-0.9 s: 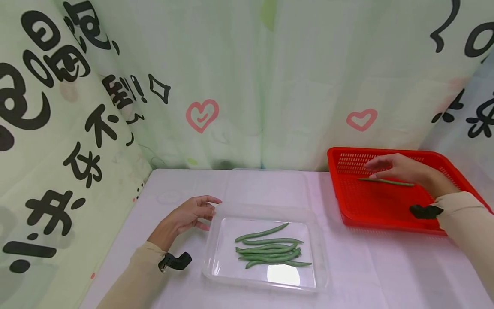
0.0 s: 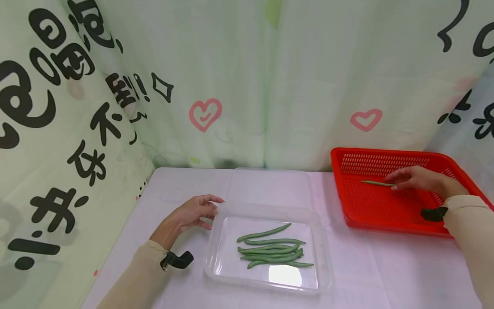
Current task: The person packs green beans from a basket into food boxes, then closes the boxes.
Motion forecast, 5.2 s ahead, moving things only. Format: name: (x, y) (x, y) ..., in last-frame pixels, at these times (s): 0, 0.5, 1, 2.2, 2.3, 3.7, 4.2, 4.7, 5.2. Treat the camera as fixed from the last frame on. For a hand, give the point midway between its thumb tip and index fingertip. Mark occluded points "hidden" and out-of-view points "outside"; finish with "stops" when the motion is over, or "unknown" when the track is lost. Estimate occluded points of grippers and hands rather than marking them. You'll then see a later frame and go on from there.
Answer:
straight green bean: (388, 185) (390, 191) (385, 182) (352, 182) (346, 184) (272, 246) (270, 249) stops
right hand: (391, 184) (402, 191) (393, 187) (364, 187) (360, 189) (292, 237) (290, 237) (300, 221) (309, 197)

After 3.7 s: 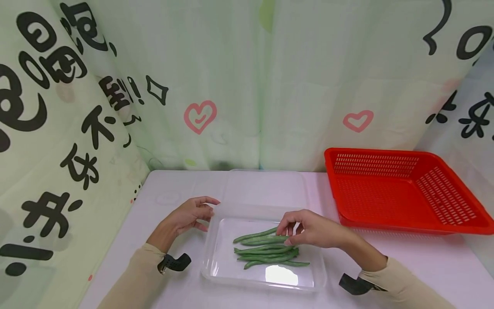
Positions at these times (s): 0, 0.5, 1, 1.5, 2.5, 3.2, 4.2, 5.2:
translucent plastic box lid: (266, 191) (266, 191) (266, 191) (266, 191) (266, 191) (265, 191) (264, 174) (263, 181)
left hand: (223, 207) (223, 207) (224, 207) (223, 200) (217, 176) (218, 177) (210, 163) (221, 170)
right hand: (287, 237) (286, 236) (295, 221) (303, 197) (320, 184) (320, 181) (322, 172) (313, 175)

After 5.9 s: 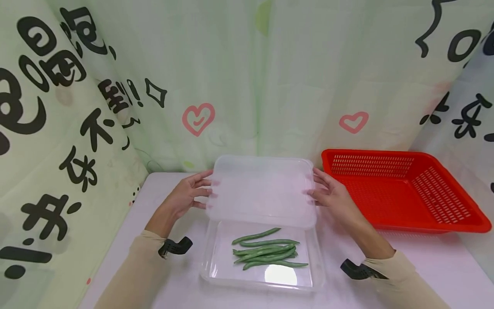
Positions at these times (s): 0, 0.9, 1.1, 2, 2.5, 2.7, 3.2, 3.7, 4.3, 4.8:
translucent plastic box lid: (262, 190) (264, 206) (263, 217) (263, 235) (263, 241) stops
left hand: (221, 180) (220, 193) (219, 201) (218, 217) (218, 220) (218, 221) (217, 223) (218, 216) (254, 233) (255, 234)
right hand: (315, 178) (321, 193) (320, 204) (319, 220) (320, 225) (320, 228) (318, 230) (316, 222) (283, 241) (283, 236)

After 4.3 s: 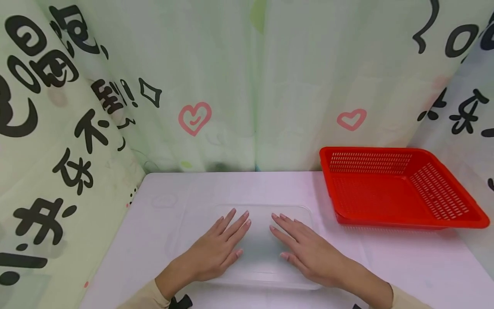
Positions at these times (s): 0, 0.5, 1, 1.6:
left hand: (253, 233) (254, 234) (247, 217) unknown
right hand: (282, 240) (281, 236) (287, 218) unknown

